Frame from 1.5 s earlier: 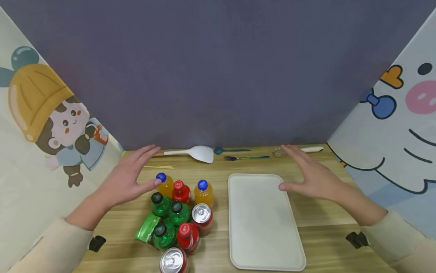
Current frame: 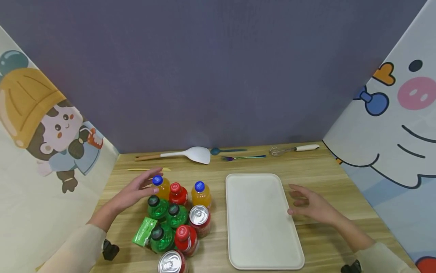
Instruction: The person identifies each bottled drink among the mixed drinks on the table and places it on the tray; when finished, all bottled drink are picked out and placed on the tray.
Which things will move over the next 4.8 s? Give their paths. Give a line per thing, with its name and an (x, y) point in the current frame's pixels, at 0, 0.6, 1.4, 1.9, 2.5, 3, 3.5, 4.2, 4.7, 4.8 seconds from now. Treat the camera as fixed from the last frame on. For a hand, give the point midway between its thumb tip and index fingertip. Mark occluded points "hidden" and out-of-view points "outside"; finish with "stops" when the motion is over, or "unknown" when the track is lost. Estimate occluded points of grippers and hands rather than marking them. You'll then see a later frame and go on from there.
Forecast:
orange soda bottle with blue cap: (161, 187) (161, 187) (161, 187) (158, 185) (148, 177) (149, 162) (169, 148) (218, 145) (253, 156) (257, 158)
left hand: (159, 179) (165, 184) (162, 185) (157, 182) (143, 168) (142, 151) (163, 135) (218, 130) (259, 143) (264, 145)
right hand: (293, 199) (291, 201) (289, 203) (288, 203) (289, 204) (290, 203) (290, 206) stops

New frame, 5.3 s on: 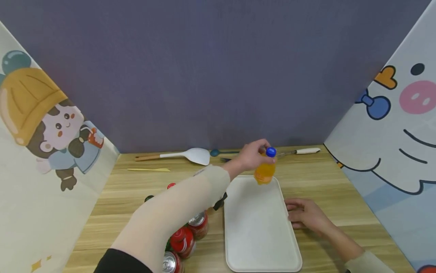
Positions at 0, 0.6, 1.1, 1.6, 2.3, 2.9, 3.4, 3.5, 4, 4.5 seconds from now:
orange soda bottle with blue cap: (266, 168) (271, 172) (274, 175) stops
left hand: (276, 157) (281, 162) (285, 165) (285, 167) (279, 163) (263, 171) (225, 161) (217, 160) (178, 166) (157, 183)

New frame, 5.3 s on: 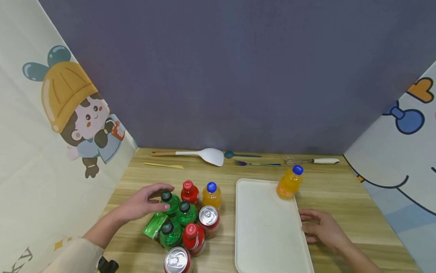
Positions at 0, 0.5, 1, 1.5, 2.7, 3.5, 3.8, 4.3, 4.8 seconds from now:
green soda bottle with black cap: (170, 203) (170, 203) (171, 203) (170, 201) (161, 173) (197, 155) (213, 153) (240, 156) (261, 169)
left hand: (172, 199) (174, 202) (173, 202) (170, 198) (154, 163) (192, 143) (211, 142) (244, 145) (268, 158)

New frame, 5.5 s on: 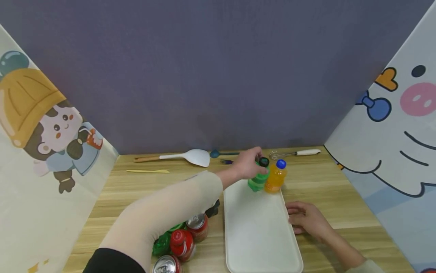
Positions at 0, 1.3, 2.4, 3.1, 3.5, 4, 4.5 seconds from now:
left hand: (268, 168) (266, 172) (245, 154) (206, 161) (188, 172) (176, 184) (175, 191)

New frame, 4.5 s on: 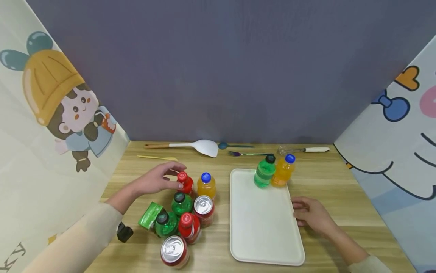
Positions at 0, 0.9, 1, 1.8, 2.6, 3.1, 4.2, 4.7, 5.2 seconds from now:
red cola bottle with red cap: (185, 184) (185, 182) (185, 182) (183, 175) (183, 150) (197, 141) (243, 154) (252, 159) (250, 165)
left hand: (185, 178) (187, 183) (187, 184) (183, 170) (180, 141) (194, 129) (248, 146) (259, 154) (255, 159)

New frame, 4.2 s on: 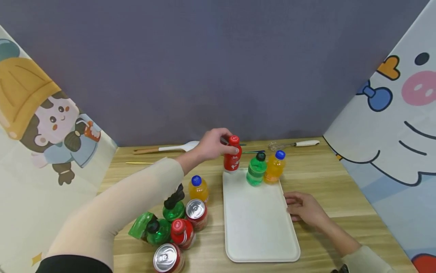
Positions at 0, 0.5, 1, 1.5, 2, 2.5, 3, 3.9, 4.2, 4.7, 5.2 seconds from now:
red cola bottle with red cap: (232, 155) (242, 159) (240, 165) stops
left hand: (238, 146) (249, 152) (246, 158) (245, 160) (245, 160) (243, 152) (229, 157) (170, 178) (158, 193) (153, 216) (154, 226)

